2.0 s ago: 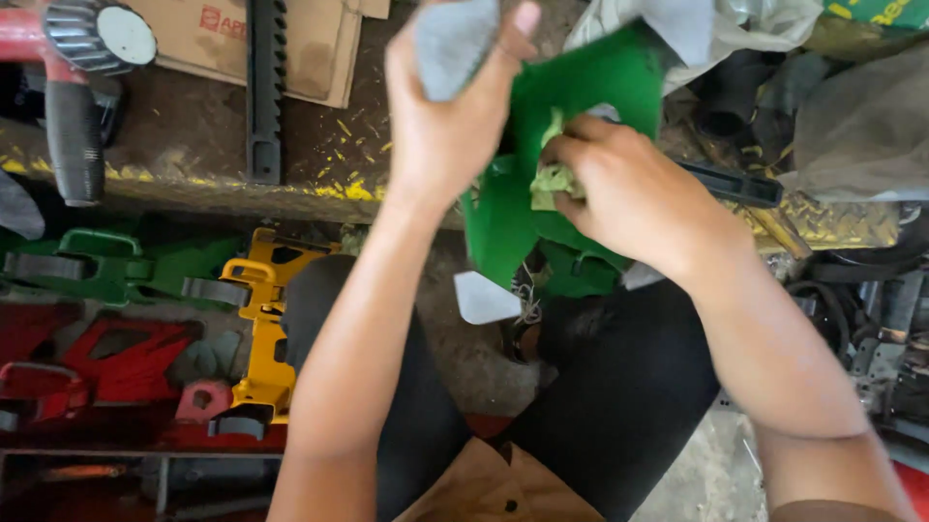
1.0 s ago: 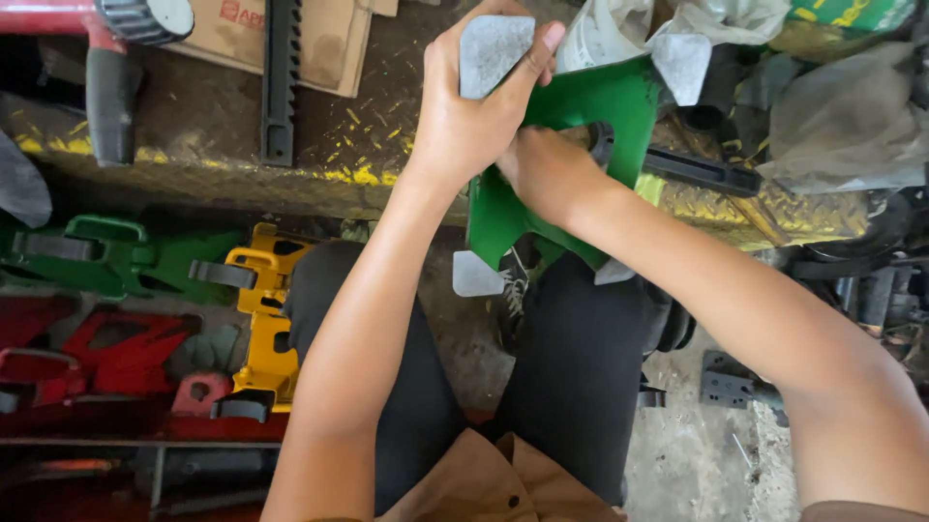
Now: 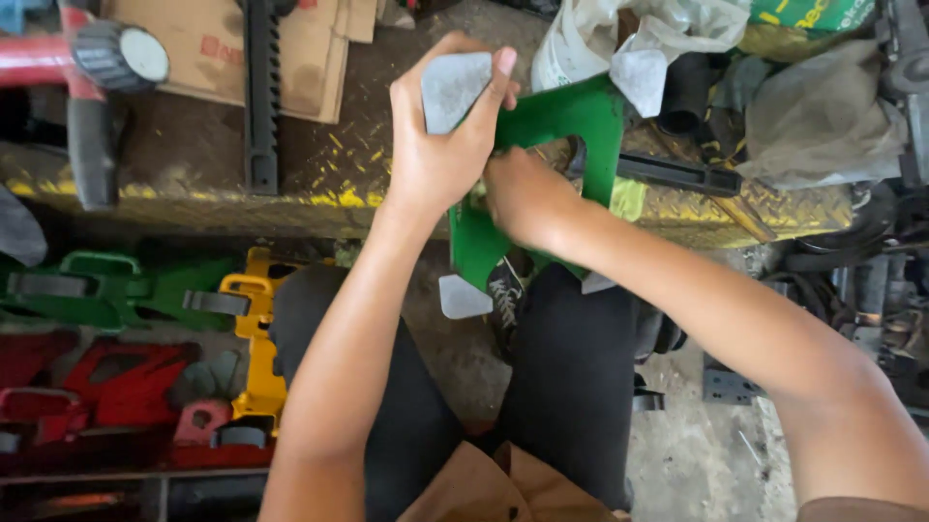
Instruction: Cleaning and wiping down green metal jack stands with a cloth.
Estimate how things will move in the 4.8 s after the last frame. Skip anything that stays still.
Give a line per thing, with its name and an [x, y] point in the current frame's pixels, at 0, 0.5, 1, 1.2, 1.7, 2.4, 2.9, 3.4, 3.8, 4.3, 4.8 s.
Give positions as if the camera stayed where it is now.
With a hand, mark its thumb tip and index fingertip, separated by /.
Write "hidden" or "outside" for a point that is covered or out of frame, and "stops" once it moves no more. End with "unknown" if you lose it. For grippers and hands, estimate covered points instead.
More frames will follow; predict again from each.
green metal jack stand: [537, 174] [554, 179] [558, 174] [556, 178] [551, 179] [543, 179] [538, 188] [544, 176] [538, 171] [544, 165] [564, 177]
yellow-green wiping cloth: [479, 193] [486, 234] [490, 210] [491, 175] [482, 156] [512, 226] [585, 122] [576, 160] [569, 190] [560, 227] [539, 232]
left hand: [512, 63]/[503, 83] [521, 67]/[511, 84] [525, 69]/[514, 84] [504, 58]/[513, 84] [486, 51]/[506, 88] [486, 57]/[501, 94] [494, 62]/[504, 95] [494, 62]/[503, 91] [505, 57]/[509, 79] [519, 49]/[509, 62] [541, 75]/[529, 83]
right hand: [503, 206]/[499, 200] [486, 254]/[480, 232] [491, 226]/[485, 206] [491, 174]/[485, 150] [489, 178]/[493, 181] [522, 218]/[531, 214] [617, 155]/[626, 146] [506, 179]/[513, 172] [592, 255]/[592, 253] [573, 238]/[560, 220] [549, 244]/[531, 224]

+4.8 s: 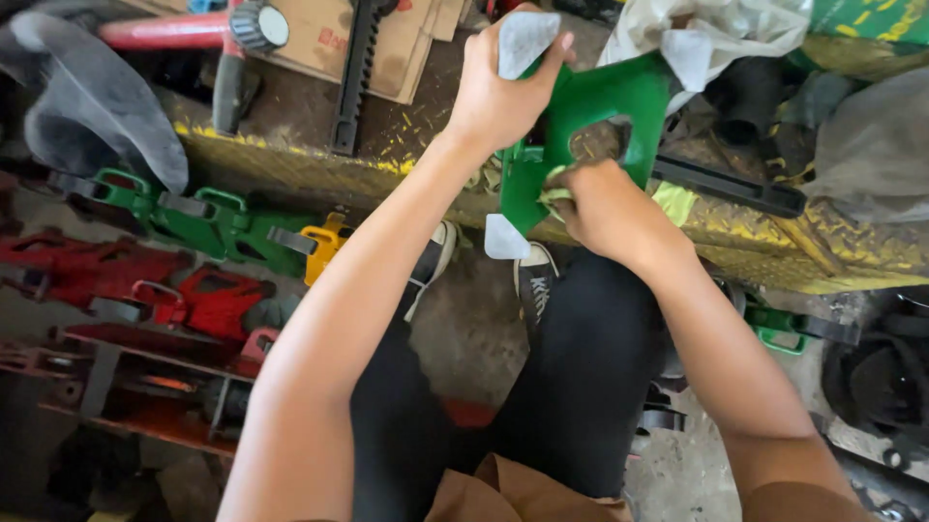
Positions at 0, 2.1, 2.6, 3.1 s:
green metal jack stand: [581, 138] hidden hidden [556, 129]
yellow-green wiping cloth: [555, 194] [503, 175] [493, 170] [494, 177]
right hand: [562, 207]/[549, 186] [504, 226]/[509, 172] [507, 216]/[501, 164] [496, 221]/[503, 143]

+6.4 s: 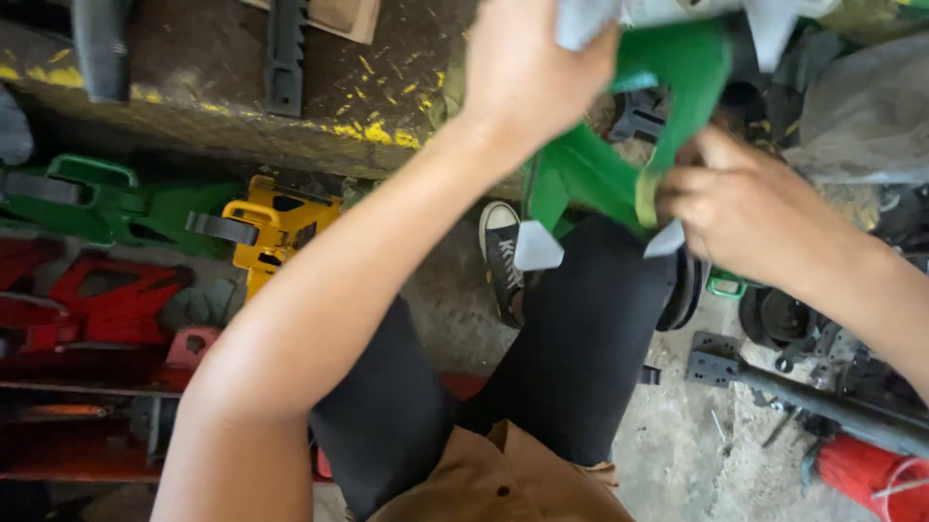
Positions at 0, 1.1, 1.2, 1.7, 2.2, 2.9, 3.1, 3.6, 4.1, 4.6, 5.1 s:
green metal jack stand: [617, 123] [626, 120] [619, 126] [618, 129] [606, 136] [605, 106] [610, 105] [616, 118] [615, 114] [599, 128] [608, 122]
yellow-green wiping cloth: [647, 197] [658, 155] [636, 176] [640, 171] [604, 166] [560, 159] [549, 158] [527, 168] [515, 189] [515, 150] [536, 100]
left hand: [621, 8]/outside outside outside outside [640, 1]/outside outside outside outside outside outside outside
right hand: [695, 212]/[671, 201] [683, 174]/[665, 160] [677, 181]/[657, 173] [684, 193]/[655, 173] [644, 111]/[646, 100] [549, 130]/[532, 117] [561, 164]/[539, 140] [534, 180]/[523, 158] [508, 201]/[516, 176] [536, 136]/[533, 104] [571, 39]/[575, 19]

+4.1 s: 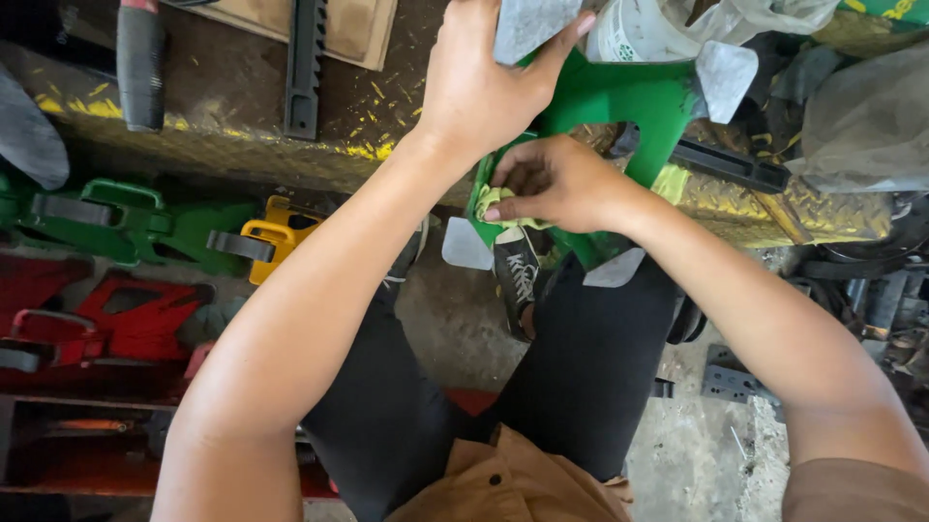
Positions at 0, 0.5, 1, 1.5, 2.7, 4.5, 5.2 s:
green metal jack stand: [588, 138] [575, 150] [581, 145] [591, 137] [576, 140] [562, 150] [578, 131]
yellow-green wiping cloth: [501, 207] [498, 171] [515, 125] [535, 69] [514, 146] [583, 54] [591, 57]
left hand: [586, 27]/outside [594, 27]/[580, 12] [585, 12]/[582, 22] outside/[577, 9] outside/[566, 22] outside unknown
right hand: [494, 220]/[502, 195] [518, 158]/[513, 128] [544, 69]/[546, 52] [542, 77]/[547, 58] [521, 154]/[521, 131] [576, 73]/[617, 66] [534, 108]/[576, 65]

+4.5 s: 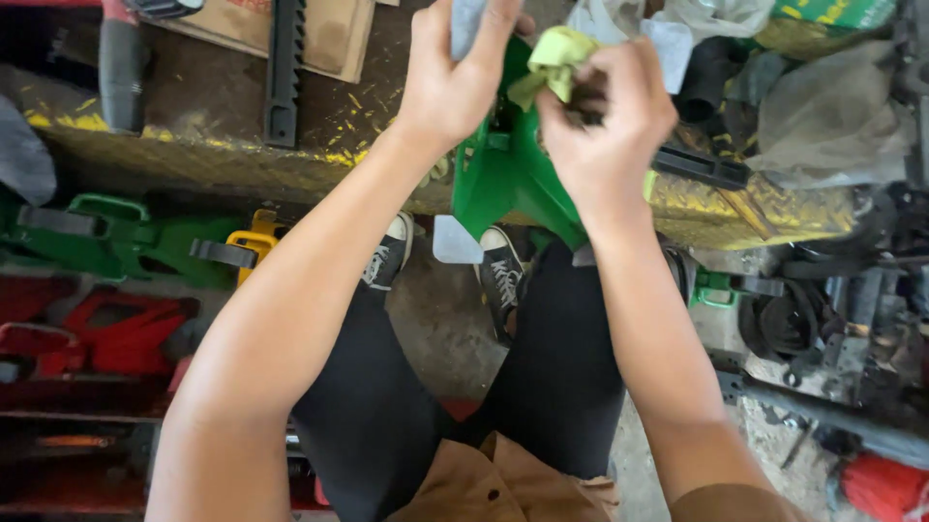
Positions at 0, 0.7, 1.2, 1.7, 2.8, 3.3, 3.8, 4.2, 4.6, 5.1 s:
green metal jack stand: [540, 152] [554, 133] [565, 119] [574, 111] [572, 115] [570, 136] [569, 135] [566, 138] [567, 134] [571, 129]
yellow-green wiping cloth: [555, 62] [565, 66] [617, 35] [559, 45] [512, 81] hidden hidden hidden [511, 144] [524, 169]
right hand: [550, 80]/[585, 72] [514, 114]/[551, 74] [548, 96]/[610, 31] [532, 95]/[575, 38] [498, 108]/[510, 104] [500, 123]/[514, 99] [509, 142]/[500, 125] [508, 137]/[503, 129] [529, 146]/[524, 135] [540, 175]/[525, 155]

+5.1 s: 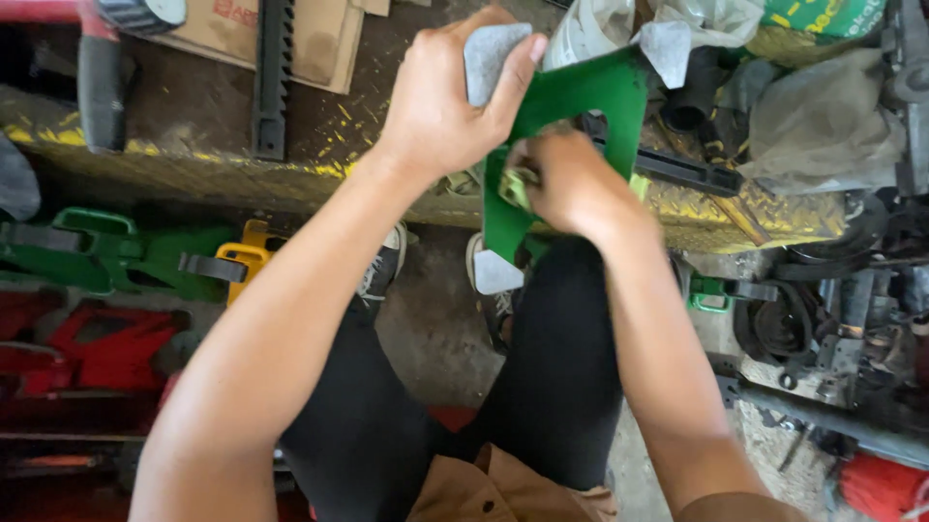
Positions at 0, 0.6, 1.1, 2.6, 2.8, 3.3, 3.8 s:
yellow-green wiping cloth: [515, 183] [648, 148] [662, 108] [685, 228] [638, 247] [678, 236] [513, 279]
left hand: [541, 49]/[522, 46] [549, 58]/[549, 25] [540, 63]/[536, 43] [534, 58]/[526, 34] [538, 63]/[534, 29] [534, 68]/[530, 29] [536, 69]/[529, 40]
right hand: [531, 189]/[516, 169] [651, 162]/[663, 126] [675, 118]/[668, 103] [691, 225]/[705, 207] [644, 255]/[648, 239] [677, 240]/[683, 227] [501, 294]/[496, 273]

